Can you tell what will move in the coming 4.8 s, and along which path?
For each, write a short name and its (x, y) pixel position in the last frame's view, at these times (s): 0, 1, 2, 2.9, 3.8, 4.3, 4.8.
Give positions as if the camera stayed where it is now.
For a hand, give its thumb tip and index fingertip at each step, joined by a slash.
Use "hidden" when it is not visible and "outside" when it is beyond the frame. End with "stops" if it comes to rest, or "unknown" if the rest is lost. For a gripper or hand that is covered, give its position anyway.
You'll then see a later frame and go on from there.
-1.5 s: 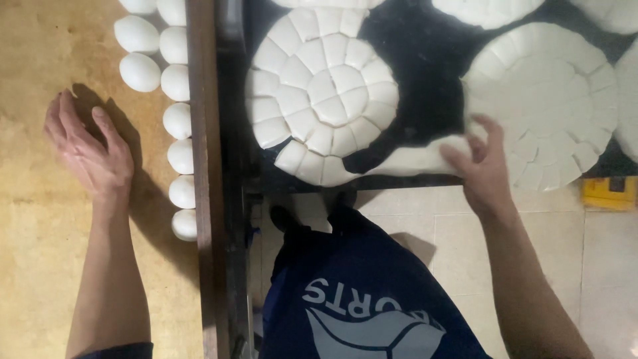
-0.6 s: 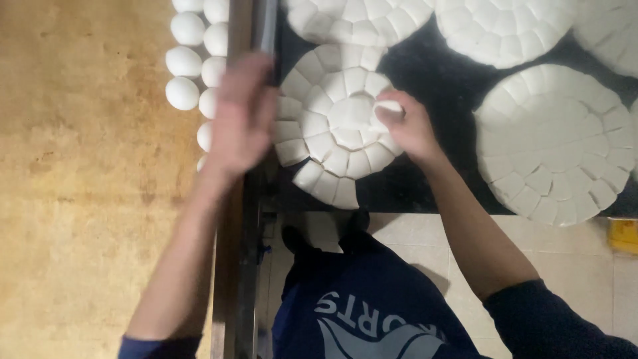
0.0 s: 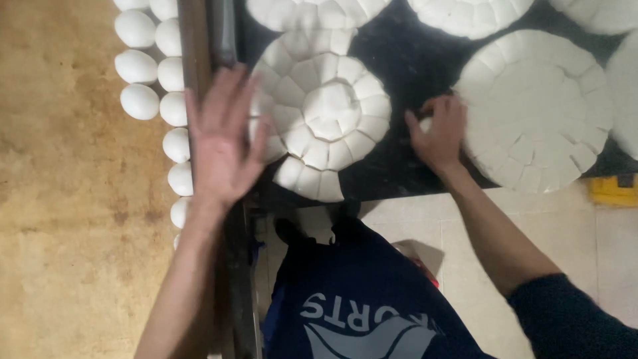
white dough piece: (427, 125) (414, 179) (404, 147) (434, 101) (147, 133) stops
white dough piece: hidden hidden hidden hidden hidden (379, 126) (423, 141)
left hand: (267, 116)/(259, 73) (80, 160)/(68, 146) (79, 156)/(68, 142) (83, 159)/(68, 147) (62, 167)/(44, 153) (72, 158)/(50, 147) (80, 160)/(63, 148)
right hand: (409, 113)/(425, 112) (402, 176)/(403, 171) (394, 139)/(397, 140) (426, 86)/(431, 90) (132, 159)/(90, 128) (382, 124)/(391, 129) (424, 134)/(441, 120)

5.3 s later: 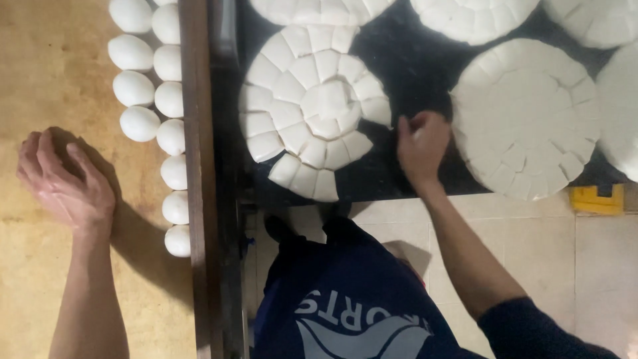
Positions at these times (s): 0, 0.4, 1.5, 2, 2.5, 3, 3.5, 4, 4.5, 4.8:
white dough piece: (415, 131) (415, 131) (416, 131) (398, 175) (434, 133) (340, 131) (142, 160) stops
white dough piece: hidden hidden hidden hidden hidden hidden hidden (375, 108) (438, 149) (422, 120)
left hand: (69, 145)/(51, 133) (68, 142)/(52, 128) (64, 144)/(54, 130) (64, 144)/(53, 130) (63, 145)/(50, 132) (50, 152)/(26, 140) (37, 155)/(19, 138) (60, 144)/(35, 130) (67, 146)/(47, 131) (71, 145)/(51, 134)
right hand: (404, 127)/(416, 128) (404, 120)/(411, 119) (403, 119)/(409, 122) (386, 171)/(388, 171) (424, 123)/(428, 123) (321, 156)/(321, 123) (134, 189)/(81, 150) (379, 101)/(390, 112) (434, 144)/(451, 112) (409, 107)/(419, 105)

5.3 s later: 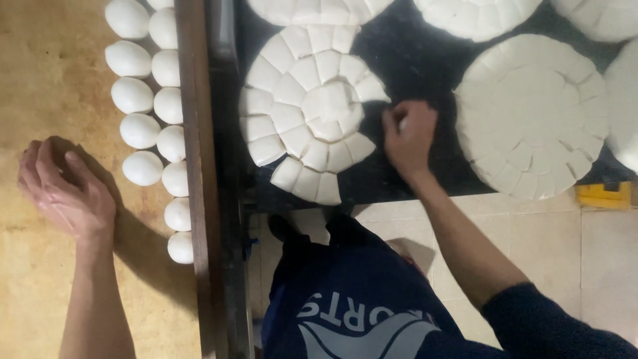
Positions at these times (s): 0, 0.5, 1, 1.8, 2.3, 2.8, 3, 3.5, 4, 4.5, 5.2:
white dough piece: (403, 124) (393, 137) (419, 136) (429, 110) (397, 113) (416, 126) (352, 124) (144, 207) stops
white dough piece: (371, 90) (371, 90) (371, 90) (371, 90) (371, 90) (371, 90) (371, 90) (371, 90) (363, 88) (424, 145) (398, 120)
left hand: (66, 154)/(49, 142) (65, 156)/(50, 143) (66, 156)/(49, 143) (63, 157)/(48, 143) (58, 158)/(44, 144) (51, 165)/(29, 150) (48, 167)/(24, 155) (30, 169)/(13, 153) (53, 162)/(31, 149) (62, 159)/(43, 147) (60, 159)/(48, 146)
right hand: (388, 113)/(396, 114) (383, 132)/(385, 136) (406, 130)/(414, 127) (419, 100)/(424, 101) (386, 107)/(389, 105) (399, 140)/(417, 117) (331, 150)/(334, 118) (135, 241)/(80, 213) (350, 87)/(368, 90) (435, 134)/(428, 132) (379, 112)/(389, 113)

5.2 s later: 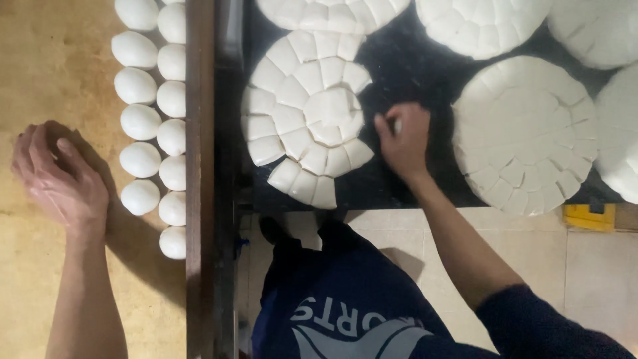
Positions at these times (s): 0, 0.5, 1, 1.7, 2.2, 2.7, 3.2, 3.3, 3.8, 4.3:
white dough piece: (398, 127) (400, 152) (424, 108) (417, 114) (417, 84) (248, 152) (140, 231) stops
white dough piece: (359, 153) (359, 153) (359, 153) (359, 153) (359, 153) (359, 153) (359, 153) (362, 154) (381, 161) (409, 118)
left hand: (57, 141)/(46, 127) (59, 141)/(44, 128) (56, 142)/(43, 128) (53, 143)/(39, 130) (50, 144)/(31, 130) (26, 158)/(28, 155) (25, 156)/(13, 144) (21, 156)/(5, 139) (47, 146)/(31, 132) (62, 141)/(45, 132)
right hand: (379, 117)/(389, 119) (390, 150)/(391, 147) (414, 96)/(419, 99) (405, 106)/(414, 107) (405, 72)/(411, 75) (230, 193)/(210, 155) (141, 217)/(113, 186) (247, 131)/(244, 117) (370, 159)/(381, 159) (393, 104)/(407, 102)

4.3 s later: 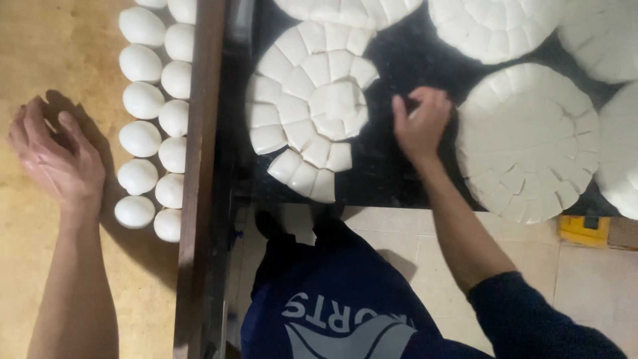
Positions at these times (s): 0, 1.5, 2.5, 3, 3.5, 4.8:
white dough piece: (413, 114) (431, 97) (422, 108) (402, 94) outside hidden
white dough piece: (334, 102) (334, 102) (334, 102) (334, 102) (334, 102) (411, 143)
left hand: (59, 109)/(42, 99) (53, 108)/(40, 96) (57, 112)/(46, 97) (40, 110)/(18, 90) (3, 101)/outside (73, 109)/(50, 93)
right hand: (398, 98)/(411, 97) (421, 81)/(426, 87) (408, 102)/(418, 100) (392, 98)/(413, 79) outside (399, 146)/(408, 133)

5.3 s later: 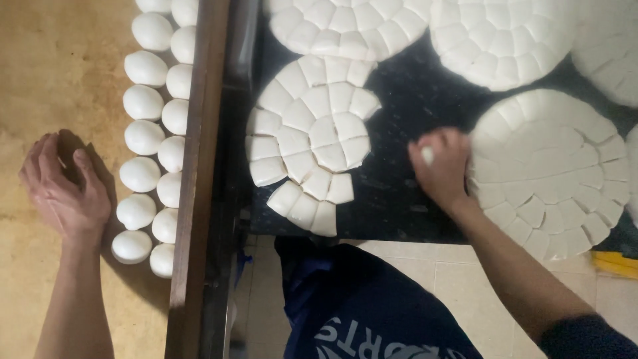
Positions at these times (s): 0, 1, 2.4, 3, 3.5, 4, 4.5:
white dough piece: (427, 156) (394, 151) (424, 96) outside outside stops
white dough piece: (356, 151) (356, 151) (356, 151) (356, 151) (356, 151) (348, 142) (427, 165)
left hand: (77, 150)/(55, 136) (71, 153)/(58, 139) (62, 148)/(45, 135) (36, 148)/(13, 127) (48, 145)/(25, 125) (68, 145)/(48, 131) (69, 147)/(54, 134)
right hand: (412, 146)/(420, 148) (378, 148)/(383, 149) (407, 82)/(416, 87) outside outside (329, 146)/(350, 145) (435, 159)/(428, 162)

